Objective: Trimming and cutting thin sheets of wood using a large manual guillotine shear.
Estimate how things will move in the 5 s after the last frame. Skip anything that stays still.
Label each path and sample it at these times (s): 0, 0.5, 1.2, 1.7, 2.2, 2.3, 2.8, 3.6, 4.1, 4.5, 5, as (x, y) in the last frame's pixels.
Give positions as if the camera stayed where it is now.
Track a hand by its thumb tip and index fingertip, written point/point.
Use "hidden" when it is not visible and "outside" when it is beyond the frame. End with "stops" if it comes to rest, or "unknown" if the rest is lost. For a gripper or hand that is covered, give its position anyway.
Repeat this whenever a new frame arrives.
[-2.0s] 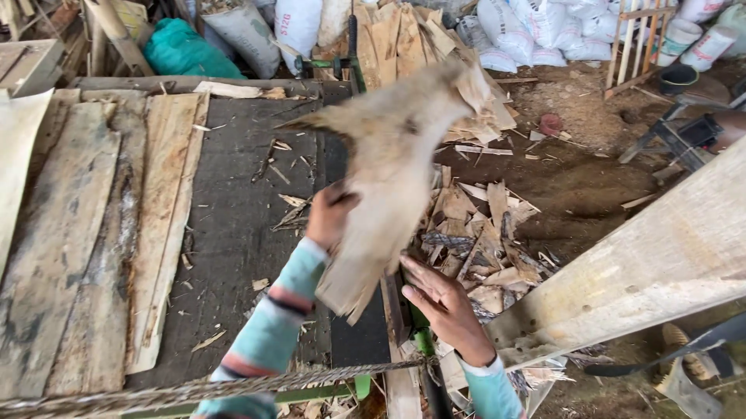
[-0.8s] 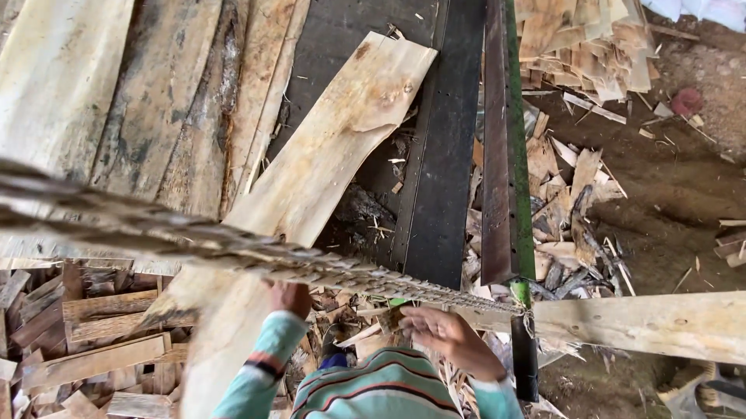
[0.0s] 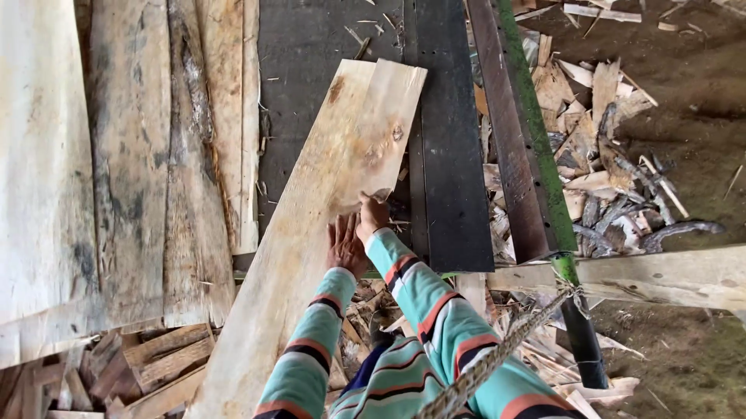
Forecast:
long forked veneer sheet: (305, 233) (305, 233) (305, 233) (305, 233) (305, 233) (305, 233) (305, 242) (277, 154) (425, 161) (418, 173) (412, 202)
small knotty veneer piece: (387, 130) (379, 94) (382, 122) (350, 171) (358, 259) (352, 245) (167, 156) stops
green guillotine blade arm with handle: (522, 140) (522, 140) (522, 140) (522, 140) (522, 140) (522, 140) (522, 140) (522, 140) (522, 140) (519, 105) (539, 121)
left hand: (367, 240)/(358, 214) (362, 239)/(357, 215) (365, 243)/(362, 221) (367, 247)/(361, 232) (360, 228)/(347, 207) (356, 234)/(342, 212) (248, 344)/(211, 334) (236, 263)/(233, 248) (371, 214)/(375, 205) (380, 260)/(376, 240) (381, 288)/(381, 257)
right hand: (359, 191)/(361, 191) (382, 141)/(376, 134) (388, 185)/(389, 183) (351, 240)/(351, 240) (386, 305)/(382, 295) (387, 301)/(381, 291) (312, 302)/(301, 279) (416, 343)/(407, 328) (572, 297)/(544, 289) (546, 317)/(549, 302) (582, 325)/(587, 268)

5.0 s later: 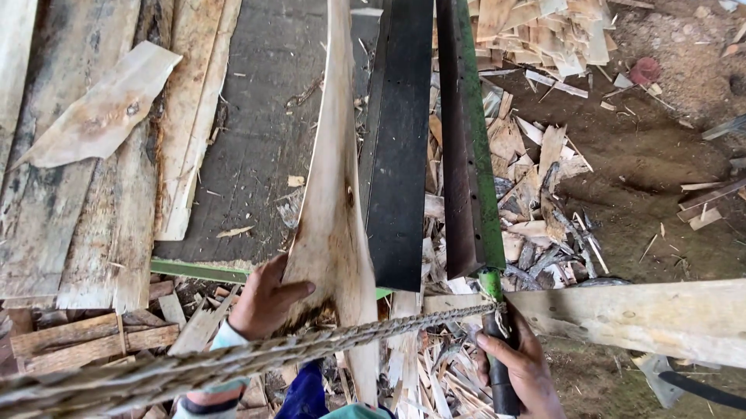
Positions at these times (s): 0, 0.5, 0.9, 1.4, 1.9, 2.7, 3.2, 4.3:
long forked veneer sheet: (335, 192) (362, 172) (330, 188) (347, 194) (362, 191) (378, 182) (386, 170) (393, 149)
green guillotine blade arm with handle: (469, 145) (473, 148) (469, 154) (466, 156) (467, 165) (459, 142) (457, 130) (453, 155)
left hand: (301, 281)/(309, 252) (328, 260)/(329, 240) (306, 289)/(312, 266) (286, 279)/(303, 255) (301, 275)/(317, 241) (328, 255)/(337, 249) (356, 252)/(355, 240) (361, 231)/(358, 217)
right hand: (481, 339)/(496, 289) (493, 339)/(508, 289) (491, 340)/(508, 290) (487, 337)/(503, 286) (486, 339)/(501, 288) (478, 331)/(485, 295) (477, 328)/(488, 291) (454, 339)/(474, 311)

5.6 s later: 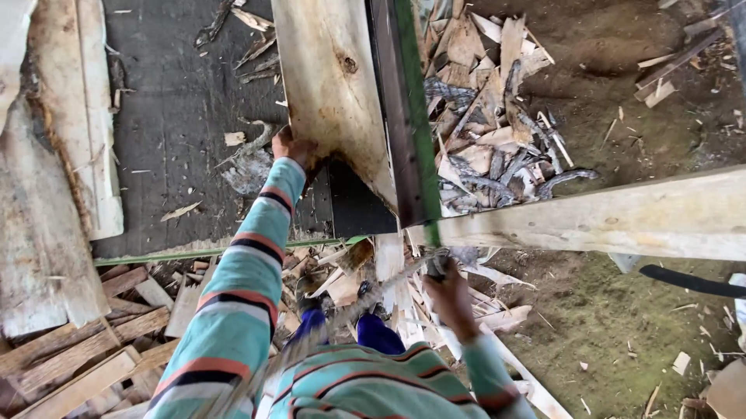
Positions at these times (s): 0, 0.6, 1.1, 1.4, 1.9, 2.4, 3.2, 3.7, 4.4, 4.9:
long forked veneer sheet: (332, 64) (313, 37) (142, 100) (140, 156) (165, 155) (178, 156) (130, 207) (193, 248) outside outside
green guillotine blade arm with handle: (404, 111) (417, 68) (419, 106) (414, 107) (409, 111) (448, 97) (398, 18) stops
left hand: (310, 135)/(305, 120) (304, 131)/(299, 127) (289, 182)/(289, 180) (261, 173)/(273, 171) (304, 169)/(297, 179) (305, 171)/(298, 177) (276, 257)/(276, 250) (302, 307)/(297, 300) outside outside
right hand: (425, 273)/(437, 256) (445, 277)/(458, 275) (441, 276)/(452, 274) (436, 280)/(451, 269) (428, 283)/(447, 264) (473, 284)/(489, 272) (469, 272)/(466, 271) (386, 271)/(376, 261) outside (189, 356)/(198, 337)

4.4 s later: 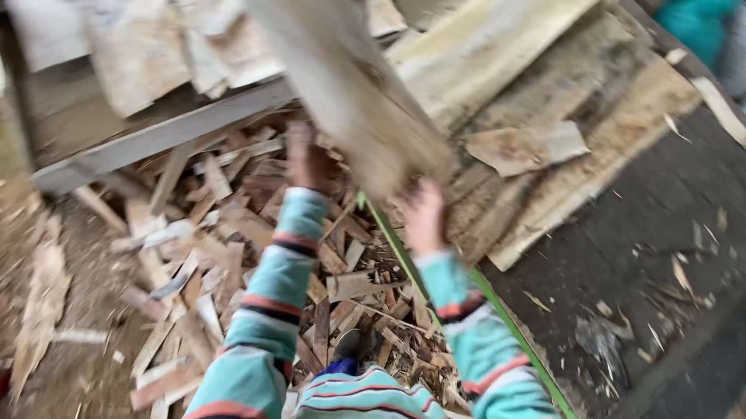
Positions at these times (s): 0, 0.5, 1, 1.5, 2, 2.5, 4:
long forked veneer sheet: (344, 87) (247, 12) (247, 12) (247, 12) (247, 12) (247, 12) hidden
small knotty veneer piece: (527, 148) (527, 148) (527, 148) (527, 148) (527, 148) (527, 148) (561, 348)
left hand: (322, 148)/(326, 145) (388, 198)/(371, 177) (371, 137)/(374, 142) (376, 131)/(364, 131) (408, 172)/(410, 145) (425, 164)/(417, 136) (515, 345)/(517, 330)
right hand: (428, 195)/(419, 185) (430, 363)/(434, 356) (425, 383)/(425, 377) (431, 366)/(433, 359) (438, 350)/(443, 342) (458, 282)/(470, 269) (547, 400)/(552, 402)

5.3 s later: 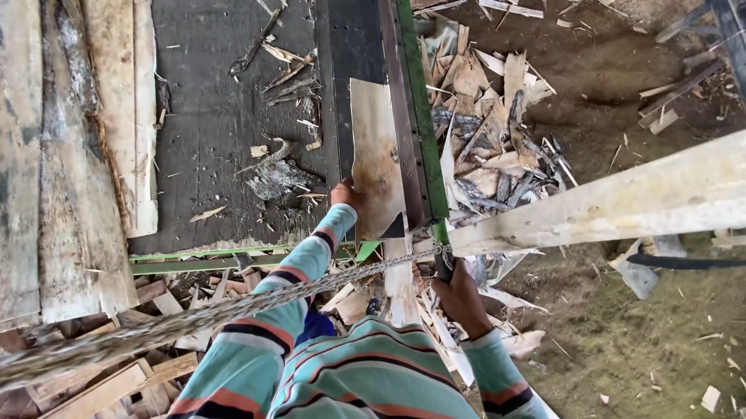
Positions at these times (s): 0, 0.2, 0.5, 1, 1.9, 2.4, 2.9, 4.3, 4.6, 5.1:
small knotty veneer piece: (377, 157) (379, 160) (376, 151) (344, 152) (365, 150) (374, 137) (376, 135) (325, 190) (327, 187) (318, 205)
green guillotine blade arm with handle: (414, 116) (414, 123) (418, 117) (419, 114) (420, 117) (410, 112) (425, 118) (426, 136) (446, 137) (417, 135)
left hand: (364, 192)/(354, 179) (363, 196)/(354, 185) (366, 194)/(352, 183) (330, 193)/(311, 176) (352, 174)/(337, 161) (368, 169)/(347, 139) (371, 169)/(349, 139) (269, 184)/(246, 183) (265, 184)/(240, 185) (255, 213)/(236, 217)
right hand: (438, 281)/(448, 266) (442, 283)/(455, 269) (445, 277)/(456, 260) (438, 279)/(448, 267) (436, 280)/(454, 256) (433, 276)/(446, 254) (446, 277)/(459, 257) (449, 281)/(465, 264) (467, 276)/(477, 250) (433, 285)/(442, 279)

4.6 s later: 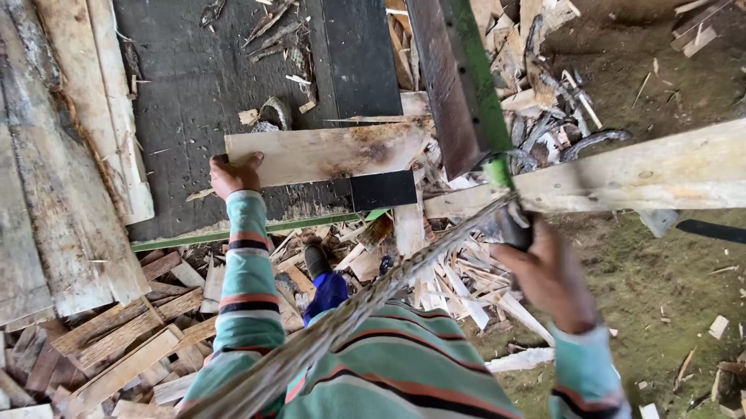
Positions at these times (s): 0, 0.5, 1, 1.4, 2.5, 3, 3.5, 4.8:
small knotty veneer piece: (326, 154) (318, 172) (352, 244) (243, 283) hidden hidden hidden hidden
green guillotine blade arm with handle: (458, 87) (423, 86) (430, 72) (447, 43) (415, 77) stops
jagged brownish veneer offcut: hidden hidden hidden hidden hidden (412, 207) (417, 215) (505, 24)
left hand: (258, 155)/(231, 158) (252, 186)/(233, 192) (304, 292)/(299, 292) (188, 350)/(183, 355) (296, 324)/(306, 312) unknown
right hand: (486, 248)/(497, 218) (447, 254)/(456, 246) (461, 246)/(471, 244) (485, 224)/(500, 222) (425, 266)/(427, 258) (397, 259)/(395, 246) (436, 229)/(439, 221) (580, 197)/(600, 174)

